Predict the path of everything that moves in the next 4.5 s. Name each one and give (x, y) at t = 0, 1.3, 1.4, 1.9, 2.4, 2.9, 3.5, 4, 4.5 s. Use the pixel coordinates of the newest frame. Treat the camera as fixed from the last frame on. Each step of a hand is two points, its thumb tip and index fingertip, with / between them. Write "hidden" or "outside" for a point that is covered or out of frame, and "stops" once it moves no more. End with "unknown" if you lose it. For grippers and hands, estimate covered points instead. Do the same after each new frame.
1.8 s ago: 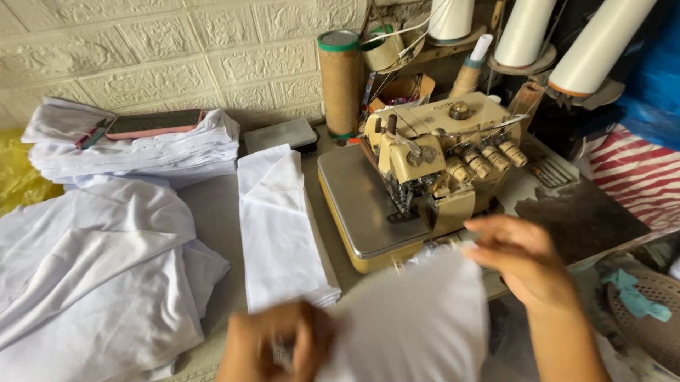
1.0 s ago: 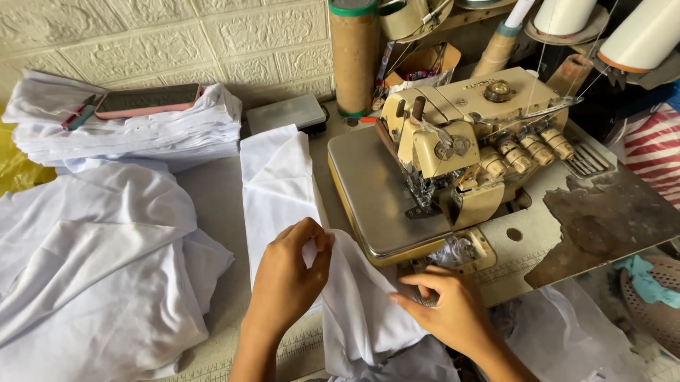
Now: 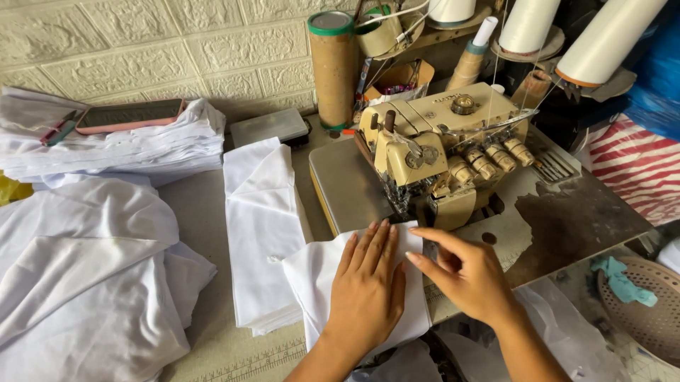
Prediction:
white fabric piece: (356, 292) (392, 291) (395, 292) (402, 299) (408, 314) (408, 305) (379, 255) (350, 224) (435, 276)
left hand: (405, 264)/(396, 228) (373, 281)/(338, 272) (370, 294)/(337, 306) (396, 325)/(390, 294) (400, 357)/(412, 331) (403, 368)/(413, 333) (395, 289)/(397, 277) (367, 269)/(375, 253) (403, 347)/(404, 321)
right hand: (418, 252)/(413, 229) (440, 327)/(439, 325) (443, 329)/(443, 326) (442, 335)/(442, 330) (448, 339)/(445, 335) (462, 342)/(464, 350) (434, 244)/(430, 249) (424, 248)/(414, 240) (440, 213)/(434, 231)

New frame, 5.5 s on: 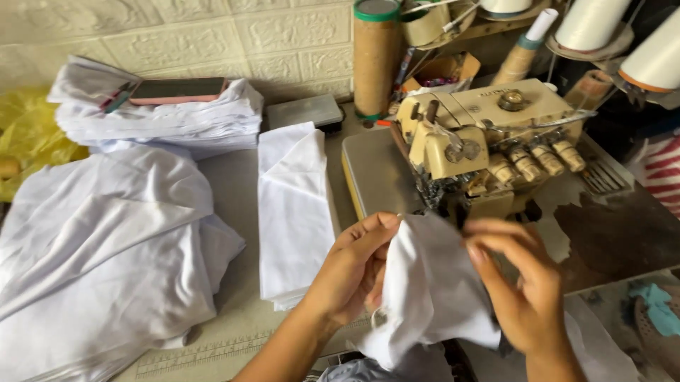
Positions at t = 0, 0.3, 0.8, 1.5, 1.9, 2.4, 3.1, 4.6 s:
white fabric piece: (430, 286) (414, 278) (416, 299) (411, 281) (402, 251) (388, 244) (379, 238) (417, 290)
left hand: (399, 226)/(401, 246) (387, 214)/(392, 221) (409, 275)/(405, 234) (380, 190)/(379, 193) (407, 172)/(404, 165) (429, 258)/(424, 212) (447, 226)/(417, 185) (337, 277)/(339, 270)
right hand: (474, 255)/(462, 246) (398, 344)/(425, 306) (438, 301)/(433, 293) (455, 320)/(457, 282) (451, 266)/(437, 258) (447, 270)/(440, 230) (454, 241)/(465, 226) (508, 330)/(507, 293)

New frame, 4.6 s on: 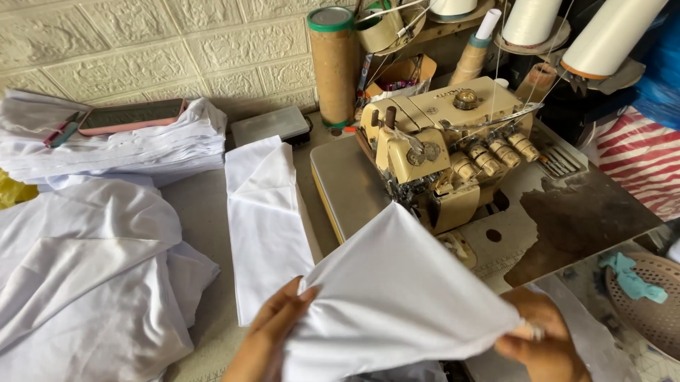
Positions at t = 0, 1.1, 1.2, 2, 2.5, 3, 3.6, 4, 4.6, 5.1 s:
white fabric piece: (393, 297) (373, 268) (368, 265) (368, 250) (355, 238) (319, 208) (316, 223) (341, 248) (362, 255) (354, 229)
left hand: (313, 294)/(315, 285) (306, 293)/(307, 284) (307, 293)/(306, 287) (320, 313)/(312, 307) (319, 301)/(314, 298) (316, 214)/(311, 181) (342, 224)/(345, 207) (364, 228)/(362, 223) (369, 190)/(363, 196) (352, 162)/(347, 162)
right hand: (484, 326)/(479, 290) (434, 317)/(426, 298) (433, 311)/(429, 292) (430, 289)/(437, 284) (405, 273)/(413, 273) (375, 250)/(383, 215) (367, 232)/(378, 200) (384, 282)/(386, 267) (435, 286)/(435, 283) (429, 251)/(425, 245)

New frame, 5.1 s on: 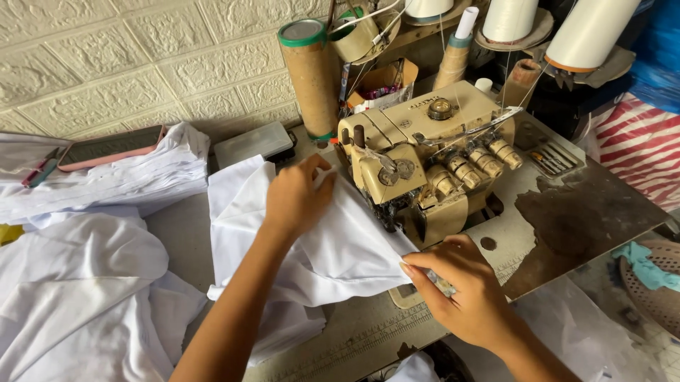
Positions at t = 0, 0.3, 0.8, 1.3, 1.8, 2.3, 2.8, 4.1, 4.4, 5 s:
white fabric piece: (335, 249) (338, 246) (346, 260) (356, 288) (349, 266) (306, 255) (381, 309) outside stops
white fabric piece: (236, 202) (236, 202) (236, 202) (236, 202) (236, 202) (236, 202) (236, 202) (236, 202) (236, 202) (195, 285)
small metal thread snips: hidden hidden hidden hidden hidden hidden (439, 272) hidden (359, 359) (313, 333)
left hand: (332, 177)/(328, 177) (332, 175)/(337, 171) (328, 250)/(312, 266) (327, 322)/(318, 317) (324, 298)/(305, 298) (313, 295)/(305, 294) (366, 355)/(365, 319) (276, 341)/(274, 315) (268, 344)/(271, 336) (273, 329)/(271, 329)
right hand: (410, 271)/(405, 266) (408, 276)/(399, 267) (402, 314)/(402, 292) (422, 354)/(425, 354) (406, 314)/(409, 313) (329, 282)/(315, 247) (420, 267)/(414, 270) outside/(382, 370) (346, 373)/(340, 365) (302, 336)/(290, 319)

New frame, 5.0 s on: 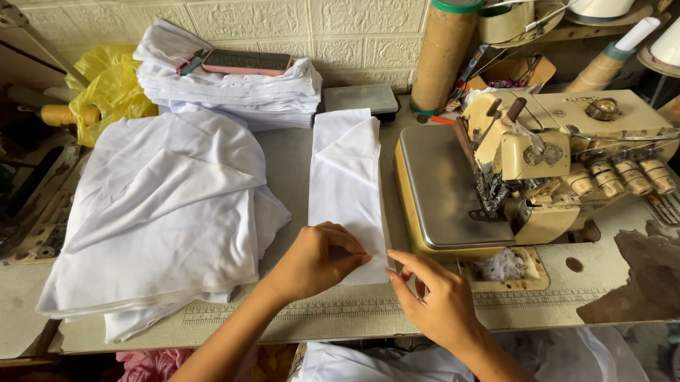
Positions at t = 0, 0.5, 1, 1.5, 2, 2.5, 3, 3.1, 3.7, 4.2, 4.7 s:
small metal thread snips: (406, 276) hidden hidden hidden (427, 278) (424, 281) (411, 281) (411, 286) hidden hidden hidden
left hand: (368, 260)/(365, 260) (367, 255)/(361, 263) (361, 241)/(358, 246) (333, 236)/(326, 220) (373, 262)/(375, 259) (376, 267)/(380, 259) (373, 256)/(376, 255) (373, 251)/(375, 255) (371, 253)/(375, 257) (360, 215)/(361, 216) (351, 220)/(347, 197)
right hand: (393, 275)/(389, 256) (386, 273)/(372, 264) (377, 277)/(372, 267) (393, 279)/(389, 258) (404, 276)/(400, 260) (402, 278)/(397, 262) (395, 279)/(385, 264) (392, 279)/(381, 267) (391, 262)/(386, 267) (381, 258)/(377, 245) (371, 198)/(366, 192)

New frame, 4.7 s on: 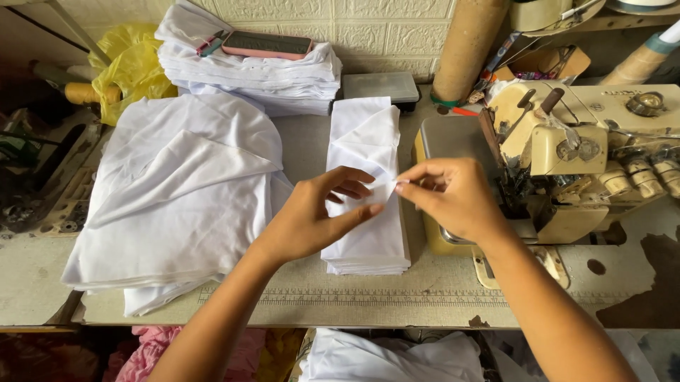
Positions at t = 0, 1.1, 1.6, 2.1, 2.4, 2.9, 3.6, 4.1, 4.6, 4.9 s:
white fabric piece: (363, 170) (461, 151) (446, 290) (447, 269) (452, 264) (450, 265) (460, 266) (483, 289) (490, 313) (516, 313)
left hand: (377, 210)/(373, 186) (498, 12)/(440, 77) (428, 236)/(410, 243) (507, 259)/(517, 224) (511, 240)/(521, 207) (508, 234)/(517, 200) (489, 239)/(464, 187) (454, 283)/(435, 292) (486, 340)/(487, 331) (507, 368)/(510, 342)
right hand: (397, 188)/(392, 182) outside (532, 242)/(529, 250) (549, 245)/(534, 226) (563, 242)/(548, 233) (509, 283)/(504, 283) (509, 334)/(509, 326) (517, 339)/(514, 330) (529, 357)/(523, 355) (555, 367)/(547, 377)

